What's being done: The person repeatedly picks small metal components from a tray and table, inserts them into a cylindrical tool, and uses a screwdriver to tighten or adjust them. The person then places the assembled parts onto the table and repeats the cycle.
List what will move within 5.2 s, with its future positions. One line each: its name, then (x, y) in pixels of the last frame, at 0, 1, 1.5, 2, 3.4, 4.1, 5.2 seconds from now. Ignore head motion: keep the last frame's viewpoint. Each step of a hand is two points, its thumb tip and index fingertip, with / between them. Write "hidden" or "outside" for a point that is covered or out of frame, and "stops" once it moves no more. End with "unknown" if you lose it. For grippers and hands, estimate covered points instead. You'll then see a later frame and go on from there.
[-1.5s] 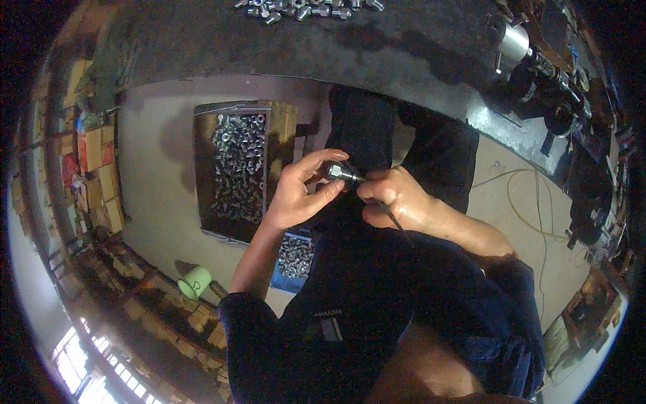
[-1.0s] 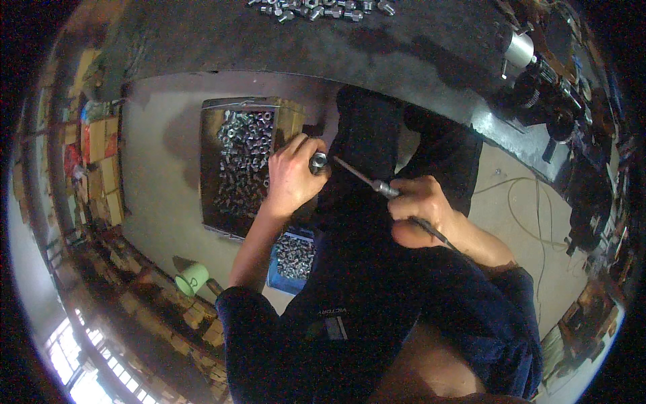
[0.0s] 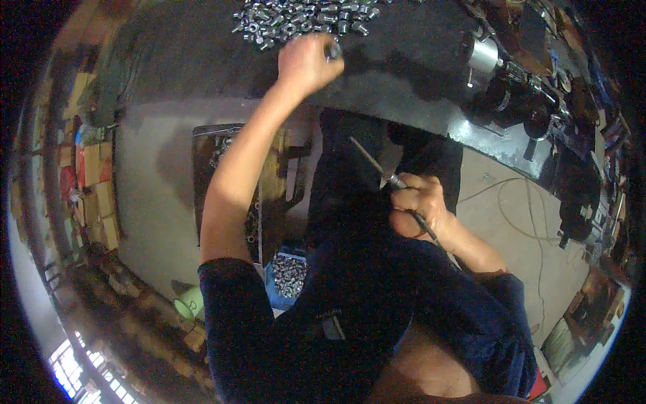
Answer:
long metal hand tool with cylindrical head: (398, 183) (366, 192) (369, 191) (368, 192) (352, 205) (370, 216) (393, 178)
small metal elbow fitting: hidden hidden hidden (231, 211) (326, 197) (308, 180) outside
left hand: (336, 60)/(332, 46) (235, 221)/(228, 212) (241, 217)/(236, 215) (237, 213)/(233, 209) (333, 204)/(333, 185) (308, 186)/(308, 169) outside
right hand: (394, 217)/(407, 213) (376, 218)/(387, 214) (378, 219)/(387, 215) (376, 224)/(386, 215) (363, 238)/(363, 224) (380, 243)/(396, 234) (391, 211)/(406, 210)

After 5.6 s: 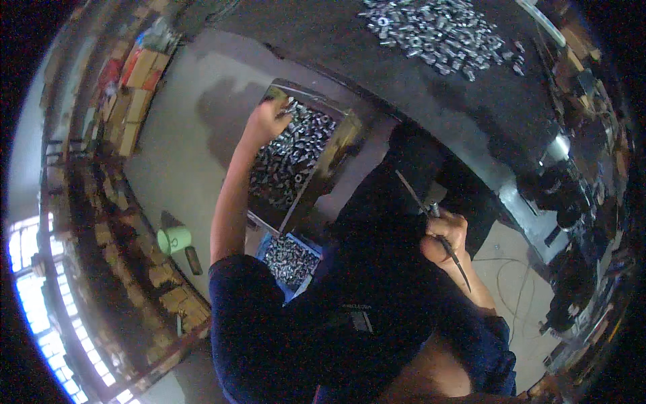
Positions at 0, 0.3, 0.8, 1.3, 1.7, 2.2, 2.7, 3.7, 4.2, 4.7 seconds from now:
long metal hand tool with cylindrical head: (431, 213) (428, 208) (429, 210) (411, 208) (405, 204) (403, 209) (423, 221) (460, 207) (443, 209) (424, 204)
small metal elbow fitting: hidden hidden hidden (377, 180) (381, 182) (389, 193) (371, 175) (429, 103) hidden hidden
left hand: (296, 118)/(294, 105) (274, 176)/(268, 168) (279, 172)/(275, 168) (368, 175)/(382, 173) (376, 167)/(392, 183) (392, 206)/(401, 186) (372, 178)/(377, 166) (425, 108)/(428, 96) (422, 48)/(421, 32) (266, 173)/(265, 162)
right hand: (423, 236)/(439, 238) (423, 232)/(437, 235) (422, 236)/(435, 236) (408, 241)/(421, 236) (403, 239)/(415, 231) (398, 244)/(406, 230) (421, 254)/(438, 249) (445, 233)/(458, 238) (433, 237)/(447, 240) (422, 231)/(433, 232)

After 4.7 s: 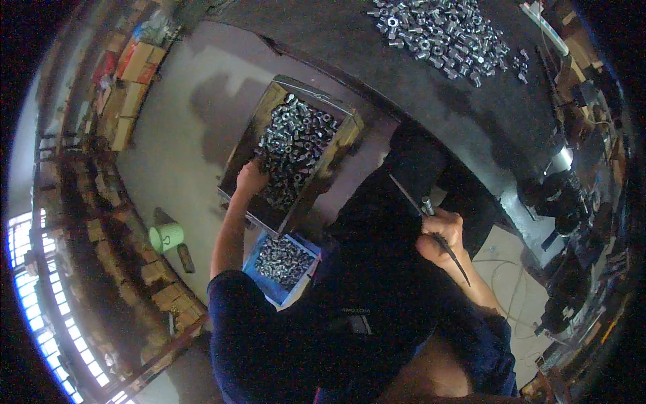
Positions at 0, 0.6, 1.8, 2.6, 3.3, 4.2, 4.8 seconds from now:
long metal hand tool with cylindrical head: (426, 209) (430, 209) (413, 210) (406, 211) (428, 223) (445, 216) (430, 213)
small metal elbow fitting: hidden hidden (380, 185) (394, 197) (381, 174) (479, 38) hidden
left hand: (260, 173)/(260, 161) (253, 170)/(249, 160) (375, 170)/(387, 174) (397, 207)/(401, 193) (382, 178)/(387, 167) (486, 51)/(480, 36) (262, 145)/(259, 133)
right hand: (423, 236)/(434, 237) (425, 237)/(433, 236) (410, 245)/(422, 240) (402, 247)/(408, 233) (422, 256)/(442, 252) (433, 238)/(446, 245) (419, 238)/(437, 240)

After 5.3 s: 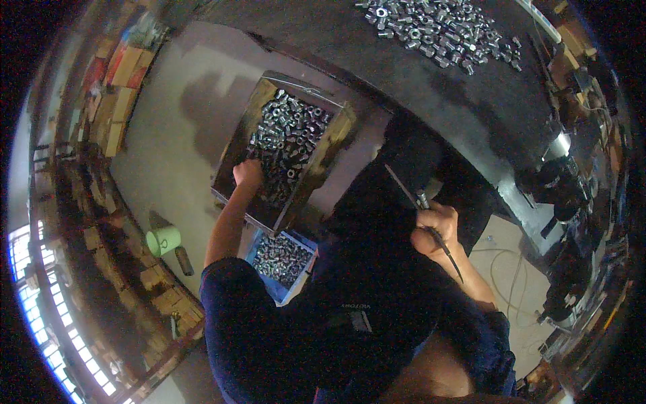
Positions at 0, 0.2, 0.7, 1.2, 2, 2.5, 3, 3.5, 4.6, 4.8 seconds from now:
long metal hand tool with cylindrical head: (422, 204) (424, 203) (406, 203) (399, 201) (420, 219) (408, 189) (444, 211) (442, 209) (416, 204) (413, 201)
small metal elbow fitting: hidden hidden (371, 182) (386, 185) (368, 168) (398, 168) (462, 24) hidden hidden hidden
small metal elbow fitting: hidden hidden hidden hidden hidden hidden hidden hidden (342, 155) (385, 177)
left hand: (256, 171)/(253, 171) (261, 165)/(254, 164) (364, 166)/(377, 181) (388, 177)/(387, 183) (367, 174)/(373, 161) (397, 170)/(404, 159) (468, 37)/(462, 18) (273, 98)/(271, 88) (338, 150)/(337, 145) (378, 164)/(385, 161)
right hand: (418, 228)/(429, 231) (421, 231)/(430, 231) (404, 237)/(417, 232) (397, 234)/(409, 227) (417, 250)/(438, 246) (407, 222)/(419, 219) (432, 237)/(447, 241) (429, 232)/(442, 236) (413, 237)/(427, 235) (411, 235)/(425, 231)

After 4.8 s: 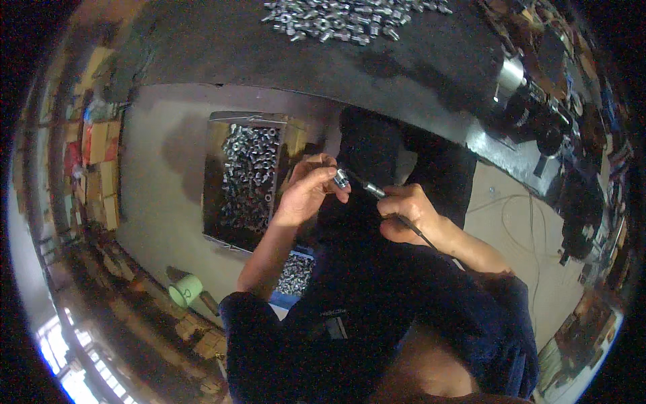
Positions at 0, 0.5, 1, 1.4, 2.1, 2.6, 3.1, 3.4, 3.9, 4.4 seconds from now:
long metal hand tool with cylindrical head: (376, 192) (370, 186) (372, 192) (380, 190) (363, 186) (408, 187) (409, 186) (396, 188) (393, 188) (366, 195)
small metal elbow fitting: (340, 178) (343, 169) (353, 182) (336, 166) (352, 170) (359, 61) hidden hidden hidden hidden
left hand: (329, 167)/(336, 162) (330, 162)/(349, 167) (353, 192)/(355, 173) (347, 175)/(345, 161) (352, 173)/(355, 157) (359, 68)/(358, 54) (293, 69)/(294, 54) (235, 192)/(228, 184) (253, 190)/(243, 188) (334, 190)/(331, 176)
right hand: (385, 226)/(397, 218) (380, 222)/(388, 211) (379, 226)/(386, 216) (388, 225)/(399, 217) (373, 216)/(382, 208) (405, 216)/(419, 218) (404, 212)/(418, 214) (397, 215)/(408, 213) (393, 217)/(406, 214) (376, 229)/(388, 219)

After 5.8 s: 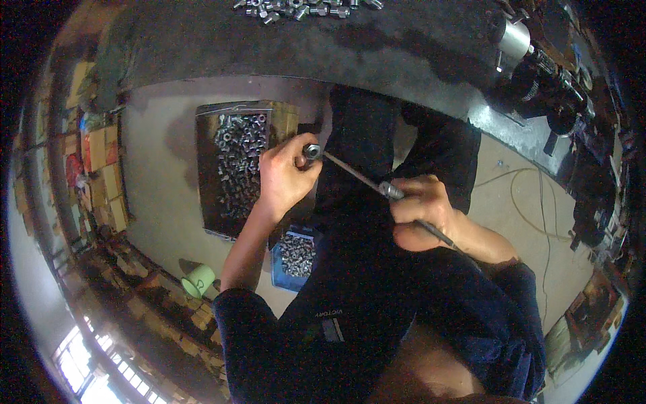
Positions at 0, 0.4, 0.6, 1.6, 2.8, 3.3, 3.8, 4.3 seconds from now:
long metal hand tool with cylindrical head: (391, 191) (374, 182) (357, 172) (403, 180) (391, 180) (389, 179) (363, 181) (356, 184)
small metal elbow fitting: (312, 153) (327, 157) (345, 157) hidden hidden hidden hidden hidden
small metal elbow fitting: hidden hidden hidden hidden hidden hidden (309, 179) (327, 177)
left hand: (315, 159)/(314, 142) (327, 162)/(330, 146) (345, 159)/(349, 143) (273, 33)/(265, 19) (230, 210)/(229, 209) (231, 215)/(229, 211) (296, 170)/(310, 169) (321, 161)/(334, 173)
right hand: (397, 226)/(418, 216) (381, 221)/(401, 210) (369, 203)/(380, 198) (399, 213)/(418, 211) (393, 210)/(410, 207) (398, 208)/(408, 205) (375, 219)/(387, 208) (370, 221)/(376, 208)

